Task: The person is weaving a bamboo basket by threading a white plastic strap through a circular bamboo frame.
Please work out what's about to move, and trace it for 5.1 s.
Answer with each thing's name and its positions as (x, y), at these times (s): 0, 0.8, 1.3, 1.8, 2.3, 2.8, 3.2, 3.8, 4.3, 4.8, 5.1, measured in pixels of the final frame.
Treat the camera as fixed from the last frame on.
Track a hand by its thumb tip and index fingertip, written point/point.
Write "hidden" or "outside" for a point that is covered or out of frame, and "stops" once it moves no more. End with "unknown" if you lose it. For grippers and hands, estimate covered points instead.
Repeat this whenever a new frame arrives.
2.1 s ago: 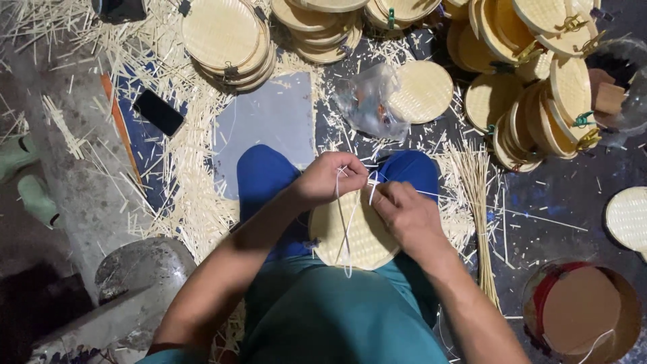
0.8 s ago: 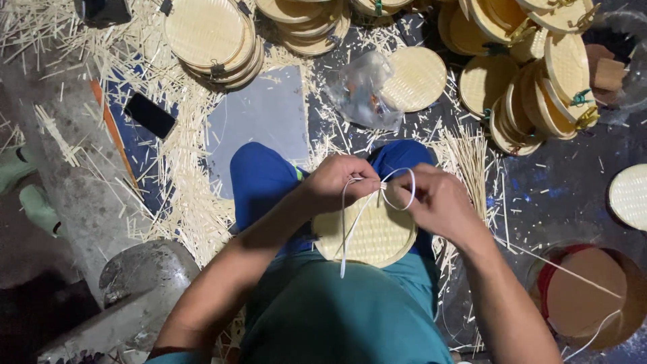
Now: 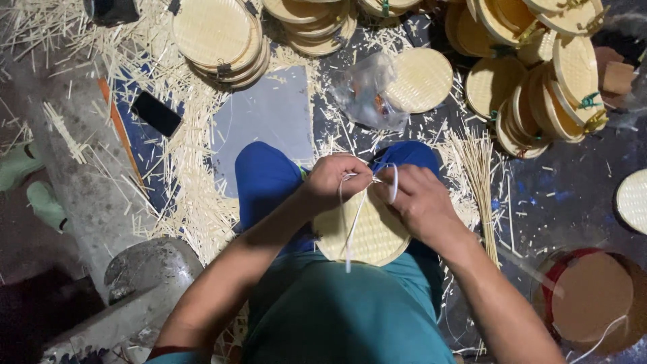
round woven bamboo tray: (362, 222) (359, 221) (361, 219) (360, 219) (359, 219) (360, 220) (361, 218) (361, 225) (361, 224) (374, 229) (382, 239)
white plastic strap: (354, 217) (334, 216) (335, 217) (333, 216) (336, 199) (341, 210) (353, 236) (447, 296) (444, 239) (416, 221) (433, 245)
thin bamboo strip: (495, 246) (434, 206) (472, 224) (476, 215) (471, 217) (468, 214) (476, 215) (488, 237) (490, 237) (472, 254) (462, 263)
left hand: (366, 181)/(367, 176) (363, 179)/(370, 175) (360, 176)/(365, 173) (359, 176)/(361, 174) (358, 176)/(362, 173) (355, 177)/(360, 173) (356, 176)/(360, 175) (366, 184)/(372, 177) (367, 180)/(374, 178) (390, 199)/(384, 189) (395, 222)/(381, 177)
right hand: (385, 201)/(376, 183) (354, 219)/(357, 197) (341, 233)/(338, 213) (335, 245)/(330, 224) (341, 238)/(337, 222) (341, 244)/(335, 233) (374, 294)/(371, 288) (376, 197)/(373, 181) (374, 210)/(361, 184) (402, 180)/(400, 176) (395, 202)/(392, 206)

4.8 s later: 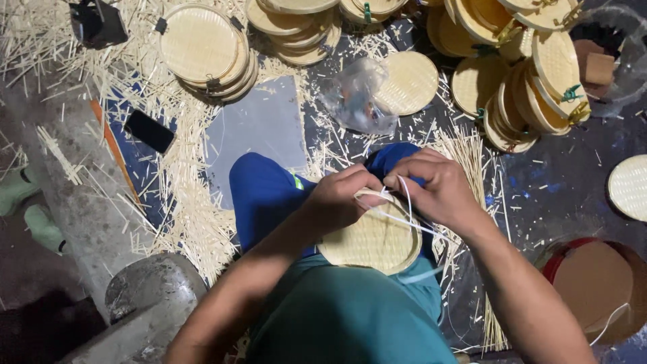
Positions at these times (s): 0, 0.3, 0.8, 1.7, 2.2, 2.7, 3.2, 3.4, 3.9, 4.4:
round woven bamboo tray: (369, 233) (378, 242) (378, 242) (381, 242) (377, 243) (374, 239) (371, 236) (362, 210) (371, 220) (373, 222)
white plastic strap: (409, 222) (428, 245) (377, 191) (505, 206) (384, 193) (420, 193) (384, 197) (401, 170) hidden hidden
thin bamboo strip: (468, 252) (459, 262) (446, 277) (484, 285) (456, 267) (448, 250) (459, 192) (464, 170) (475, 116) (495, 175)
left hand: (383, 202)/(376, 192) (389, 224)/(373, 181) (357, 190)/(351, 172) (383, 218)/(388, 209) (374, 221)/(389, 208) (375, 214)/(382, 209) (371, 210)/(377, 205) (338, 182)/(346, 164) (350, 180)/(360, 174) (355, 188)/(366, 185)
right hand: (393, 182)/(392, 178) (389, 204)/(387, 208) (394, 200)/(390, 204) (464, 215)/(458, 203) (411, 220)/(406, 216) (484, 186)/(497, 156) (399, 202)/(400, 203) (447, 190)/(444, 179) (407, 187)/(399, 182) (404, 181)/(411, 176)

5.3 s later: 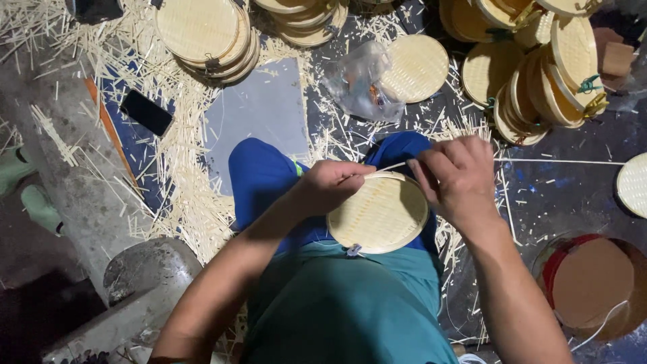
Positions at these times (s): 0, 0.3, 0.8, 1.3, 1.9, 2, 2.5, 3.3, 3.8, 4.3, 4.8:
round woven bamboo tray: (377, 212) (376, 212) (372, 209) (368, 210) (363, 201) (362, 208) (359, 211) (360, 214) (360, 213) (365, 209) (369, 206)
white plastic strap: hidden hidden (343, 169) (342, 168) (331, 165) (332, 174) (331, 174) (329, 175) (333, 172) stops
thin bamboo strip: (497, 160) (491, 211) (386, 170) (381, 170) (464, 139) (471, 149) (443, 148) (450, 153) (370, 173) (372, 166) (372, 164)
left hand: (362, 180)/(372, 172) (360, 180)/(369, 172) (357, 173)/(366, 170) (359, 175)/(365, 171) (348, 164)/(353, 159) (355, 173)/(361, 175) (352, 179)/(353, 175) (349, 178)/(355, 180) (354, 177)/(359, 176) (357, 171)/(363, 167) (351, 168)/(353, 165)
right hand: (412, 164)/(422, 157) (413, 183)/(421, 180) (400, 175)/(398, 172) (391, 175)/(388, 171) (370, 190)/(363, 190) (366, 181)/(357, 188) (365, 174)/(358, 184) (366, 180)/(363, 185) (380, 176)/(382, 169) (379, 172)/(374, 165) (385, 167)/(385, 166)

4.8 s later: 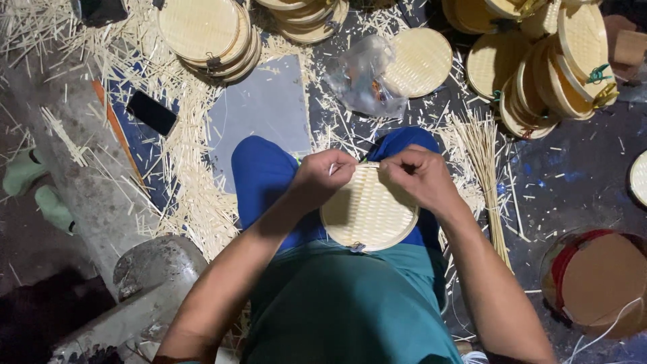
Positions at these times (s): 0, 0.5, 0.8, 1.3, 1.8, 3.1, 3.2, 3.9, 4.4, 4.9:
round woven bamboo tray: (369, 206) (370, 208) (369, 210) (368, 209) (367, 208) (363, 218) (359, 221) (357, 212) (362, 210) (365, 208)
white plastic strap: (333, 168) (338, 161) hidden hidden hidden (348, 169) (364, 175) (485, 221) (390, 168) (423, 211)
thin bamboo strip: (372, 165) (375, 165) hidden hidden hidden (428, 202) (419, 209) (415, 192) hidden hidden
left hand: (351, 168)/(354, 166) (359, 166)/(363, 162) (368, 168)/(368, 166) (371, 167)/(367, 166) (366, 165)/(366, 166) (360, 191)/(357, 168) (362, 199)/(364, 185) (360, 186)/(365, 178) (365, 180)/(366, 174) (367, 177)/(368, 170)

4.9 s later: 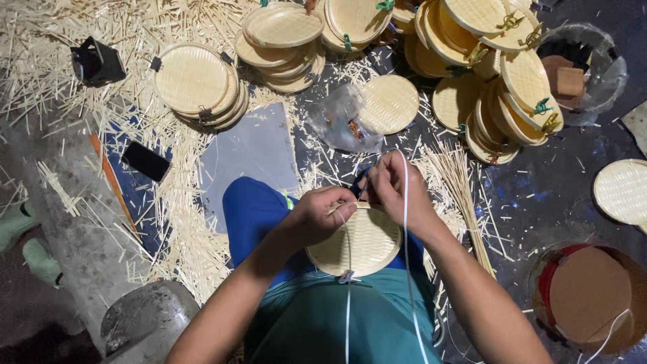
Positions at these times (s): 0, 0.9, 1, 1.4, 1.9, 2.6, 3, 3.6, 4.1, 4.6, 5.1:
round woven bamboo tray: (354, 240) (359, 242) (358, 240) (357, 239) (357, 241) (356, 240) (343, 229) (350, 221) (349, 222) (291, 185) (286, 181)
white plastic strap: (407, 238) (420, 244) (424, 243) (451, 253) (445, 255) (347, 193) (344, 198) (355, 212) (343, 220) (386, 262) (398, 205)
left hand: (352, 209)/(353, 204) (353, 207)/(354, 206) (352, 205)/(354, 204) (353, 203)/(353, 202) (354, 205)/(353, 204) (350, 206)/(352, 204) (329, 191)/(331, 183) (341, 196)/(344, 189) (344, 194)/(345, 187) (254, 157)/(254, 153) (250, 156)/(250, 149)
right hand: (375, 171)/(378, 175) (368, 169)/(368, 176) (371, 166)/(371, 173) (378, 165)/(378, 174) (364, 170)/(365, 175) (354, 182)/(356, 185) (350, 200)/(352, 182) (346, 219)/(351, 220) (351, 221)/(354, 221) (480, 270)/(471, 262) unknown

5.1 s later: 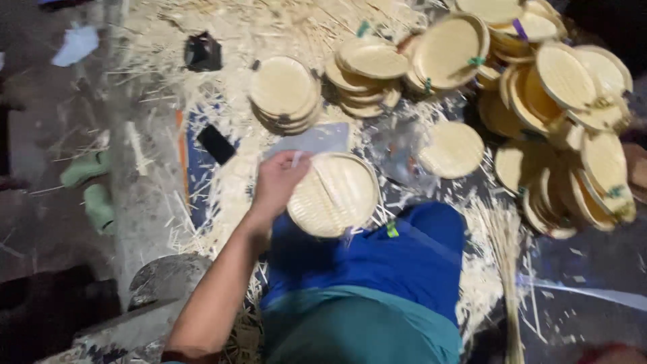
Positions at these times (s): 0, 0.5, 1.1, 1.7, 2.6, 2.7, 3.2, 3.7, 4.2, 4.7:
round woven bamboo tray: (333, 195) (395, 255) (394, 257) (387, 225) (384, 237) (383, 238) (370, 234) (384, 260) (383, 260) (380, 254)
white plastic strap: (435, 243) (458, 284) (445, 282) (425, 215) (391, 173) (368, 199) (515, 193) (433, 258) (383, 258) (428, 224)
small metal awl: hidden (424, 236) hidden hidden (391, 227) hidden hidden hidden hidden hidden
left hand: (307, 165)/(308, 159) (403, 257)/(409, 244) (403, 257)/(407, 241) (380, 192)/(382, 187) (377, 204)/(380, 199) (373, 200)/(376, 194) (372, 193)/(372, 189) (400, 241)/(402, 197) (402, 233)/(407, 213) (396, 228)/(399, 218)

